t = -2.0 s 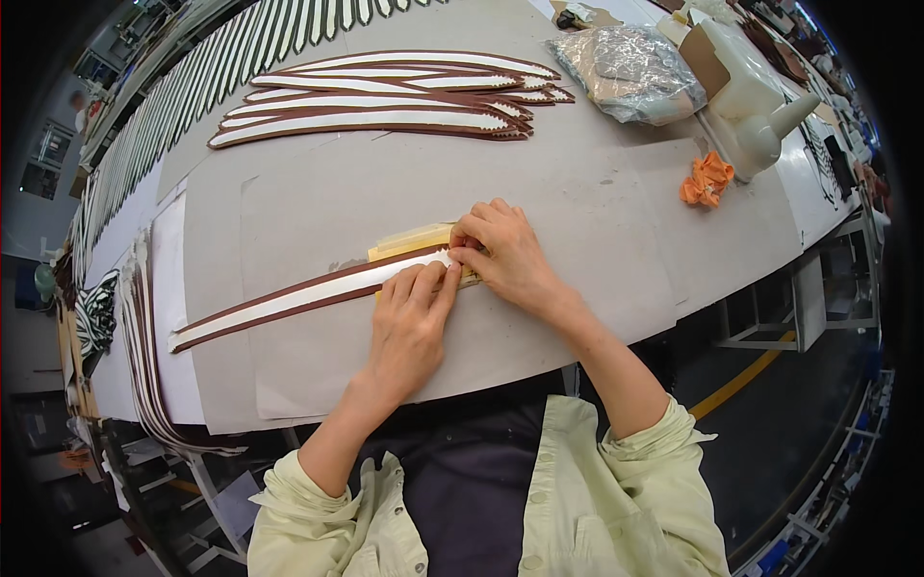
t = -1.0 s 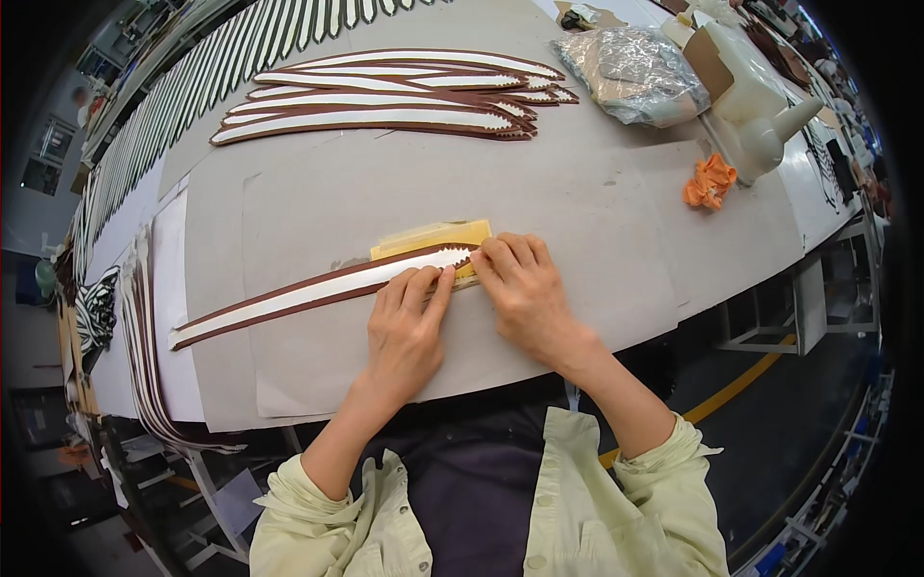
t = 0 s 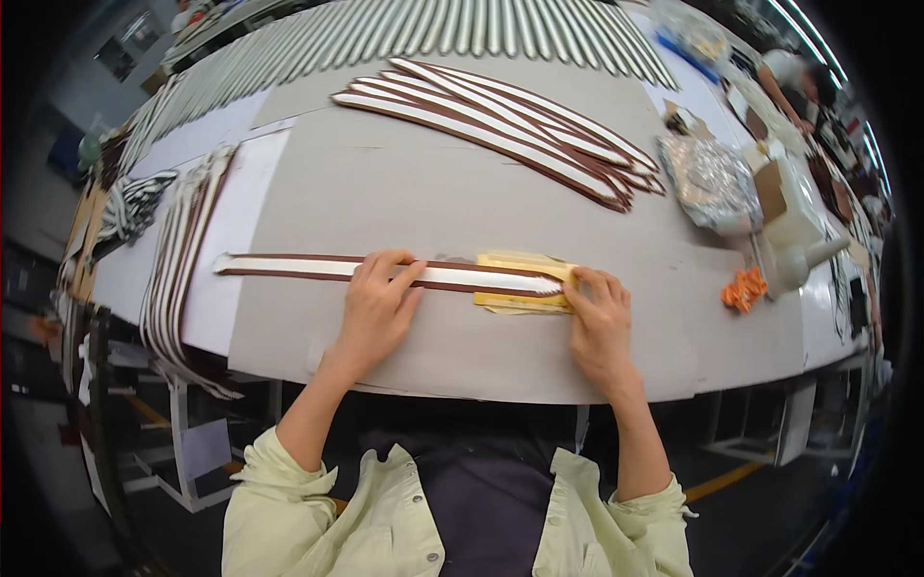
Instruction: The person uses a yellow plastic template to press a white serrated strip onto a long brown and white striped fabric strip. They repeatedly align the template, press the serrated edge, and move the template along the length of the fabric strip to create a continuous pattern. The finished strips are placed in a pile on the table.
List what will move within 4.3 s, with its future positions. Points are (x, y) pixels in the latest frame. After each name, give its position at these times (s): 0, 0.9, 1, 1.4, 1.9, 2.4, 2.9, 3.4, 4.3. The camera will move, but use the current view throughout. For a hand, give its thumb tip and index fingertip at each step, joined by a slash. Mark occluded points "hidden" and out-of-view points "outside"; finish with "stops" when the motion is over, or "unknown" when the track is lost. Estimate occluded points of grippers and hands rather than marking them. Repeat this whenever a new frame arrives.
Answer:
brown and white fabric strip: (390, 271) (270, 211) (305, 256) (381, 271) (399, 273) (417, 265) (417, 268) (403, 272) (407, 272)
left hand: (416, 291)/(423, 263) (137, 149)/(138, 139) (177, 205)/(158, 210) (521, 282)/(523, 263) (516, 278)/(513, 269) (515, 279)/(515, 271) (514, 303)/(518, 268) (498, 292)/(520, 269) (540, 280)/(554, 270)
right hand: (579, 312)/(569, 288) (474, 296)/(471, 286) (507, 310)/(502, 308) (541, 293)/(537, 292) (554, 333)/(555, 303) (548, 337)/(553, 304) (543, 332)/(549, 303) (553, 332)/(555, 302) (553, 311)/(555, 296)

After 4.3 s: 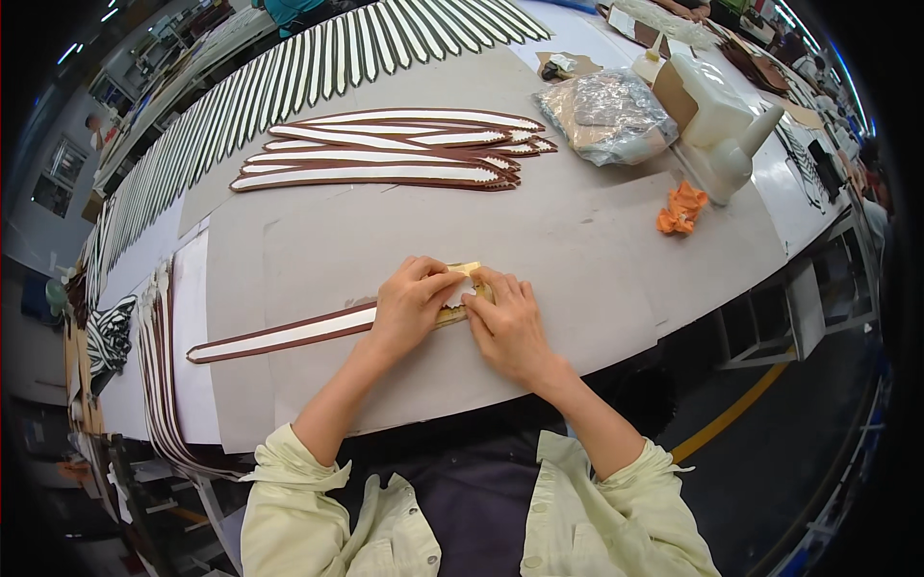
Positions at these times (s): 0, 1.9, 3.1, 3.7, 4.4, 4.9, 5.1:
left hand: (452, 286)/(461, 272) (424, 325)/(439, 286) (436, 343)/(444, 305) (433, 348)/(452, 303) (440, 343)/(459, 300) (449, 336)/(462, 295) (451, 336)/(461, 295)
right hand: (472, 312)/(468, 297) (472, 324)/(462, 303) (457, 297)/(465, 293) (454, 286)/(464, 282) (454, 282)/(460, 275) (502, 322)/(484, 297) (500, 320)/(476, 291)

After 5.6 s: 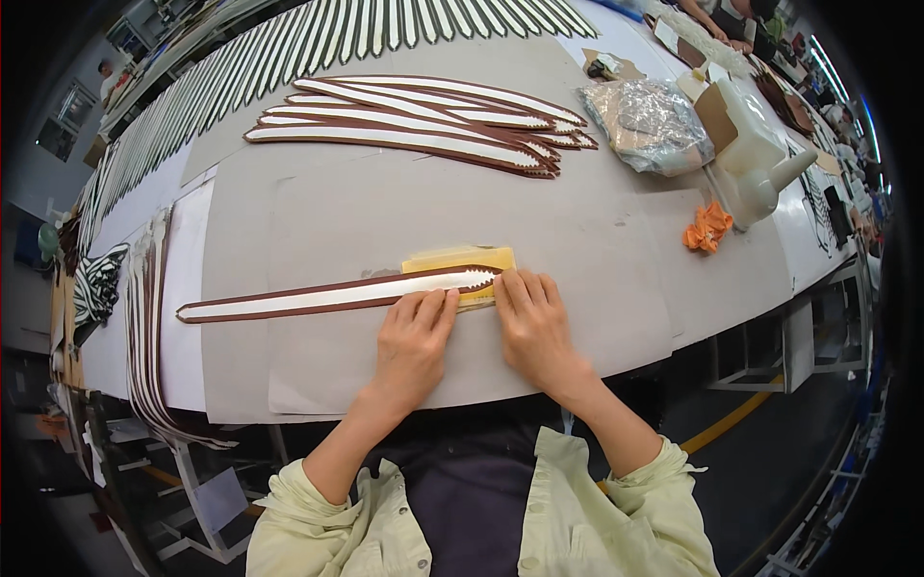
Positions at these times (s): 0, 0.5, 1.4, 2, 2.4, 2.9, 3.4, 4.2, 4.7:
brown and white fabric strip: (335, 297) (322, 288) (366, 132) (392, 144) stops
brown and white fabric strip: hidden hidden hidden (156, 361) (182, 371) (287, 414) (321, 278) (341, 289) (349, 286)
left hand: (434, 331)/(454, 291) (421, 297)/(404, 268) (212, 171)/(204, 138) (162, 346)/(151, 352) (194, 340)/(177, 335) (237, 450)/(212, 417) (442, 265)/(437, 254) (443, 269)/(439, 267) (449, 282)/(442, 267)
right hand: (507, 315)/(502, 278) (498, 319)/(482, 287) (524, 143)/(517, 136) (558, 187)/(554, 172) (510, 301)/(504, 289) (414, 330)/(405, 329) (430, 286)/(415, 279) (480, 329)/(489, 294) (481, 329)/(485, 292)

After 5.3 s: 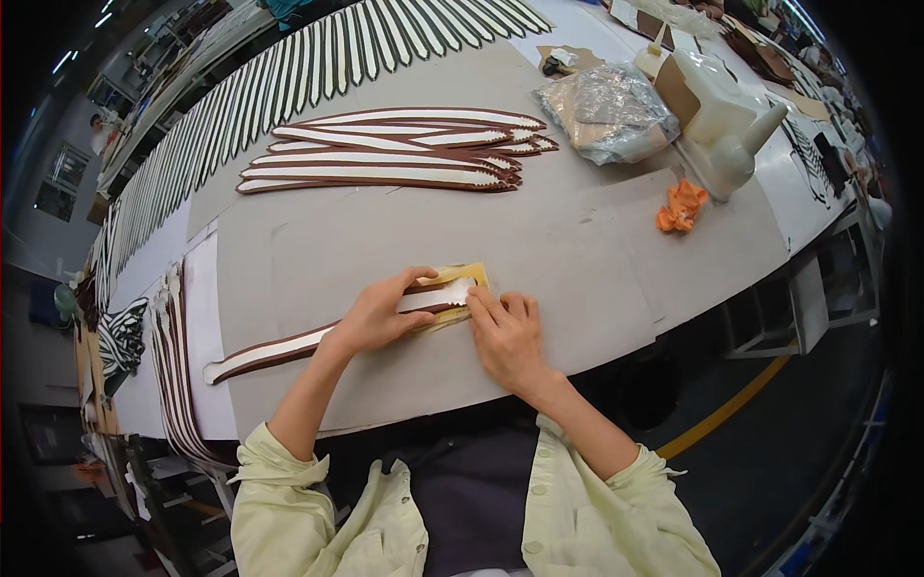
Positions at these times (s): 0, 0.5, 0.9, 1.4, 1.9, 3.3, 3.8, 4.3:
left hand: (435, 313)/(434, 280) (424, 308)/(433, 281) (405, 322)/(415, 297) (425, 316)/(414, 294) (454, 291)/(457, 271) (445, 307)/(461, 284) (432, 313)/(449, 284) (435, 306)/(442, 286)

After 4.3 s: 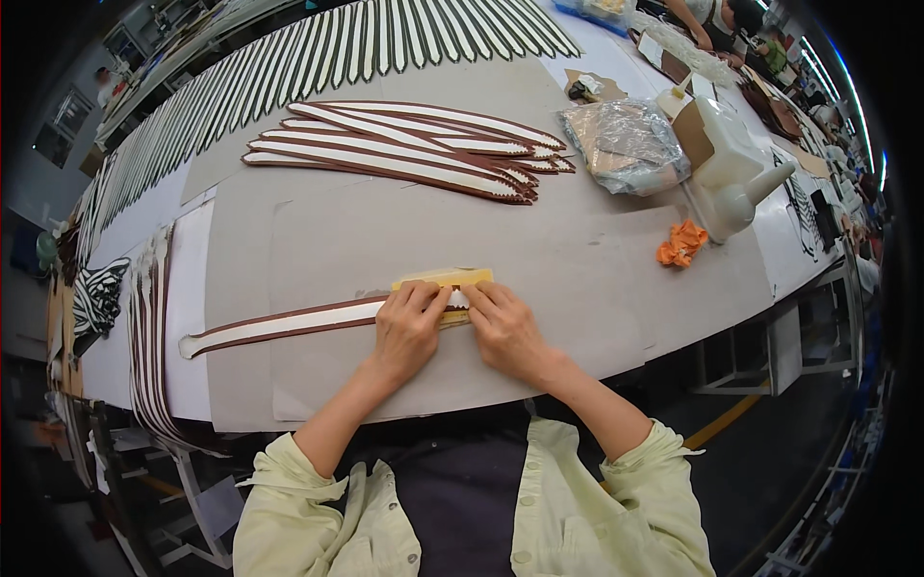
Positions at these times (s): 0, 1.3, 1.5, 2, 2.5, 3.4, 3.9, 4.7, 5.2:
left hand: (435, 307)/(446, 289) (433, 322)/(448, 288) (422, 346)/(440, 311) (439, 344)/(452, 308) (434, 339)/(458, 306) (440, 336)/(461, 302) (435, 331)/(466, 304) (438, 327)/(471, 299) (427, 339)/(454, 310)
right hand: (480, 324)/(471, 305) (471, 319)/(471, 305) (464, 307)/(471, 302) (469, 302)/(475, 299) (468, 301)/(473, 299) (471, 291)/(471, 285) (470, 291)/(469, 287) (501, 324)/(482, 295) (489, 329)/(478, 301)

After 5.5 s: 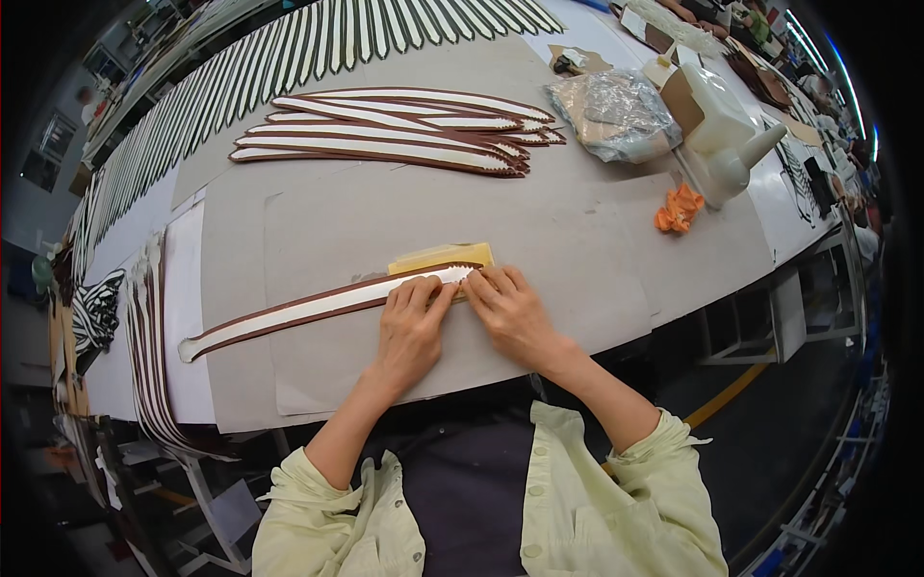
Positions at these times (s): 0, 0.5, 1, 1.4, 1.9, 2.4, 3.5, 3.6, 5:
brown and white fabric strip: (325, 304) (325, 304) (323, 304) (322, 305) (326, 304) (300, 309) (291, 331) (291, 329) (335, 303)
left hand: (431, 315)/(452, 284) (430, 316)/(446, 285) (433, 318)/(447, 284) (452, 297)/(458, 264) (457, 295)/(462, 267) (417, 291)/(404, 266) (225, 318)/(191, 323) (282, 300)/(256, 287) (431, 270)/(430, 266)
right hand: (484, 308)/(470, 281) (480, 309)/(467, 284) (491, 309)/(482, 277) (486, 308)/(474, 273) (488, 309)/(477, 279) (493, 294)/(481, 271) (432, 296)/(435, 293) (433, 292)/(436, 290) (475, 317)/(473, 285)

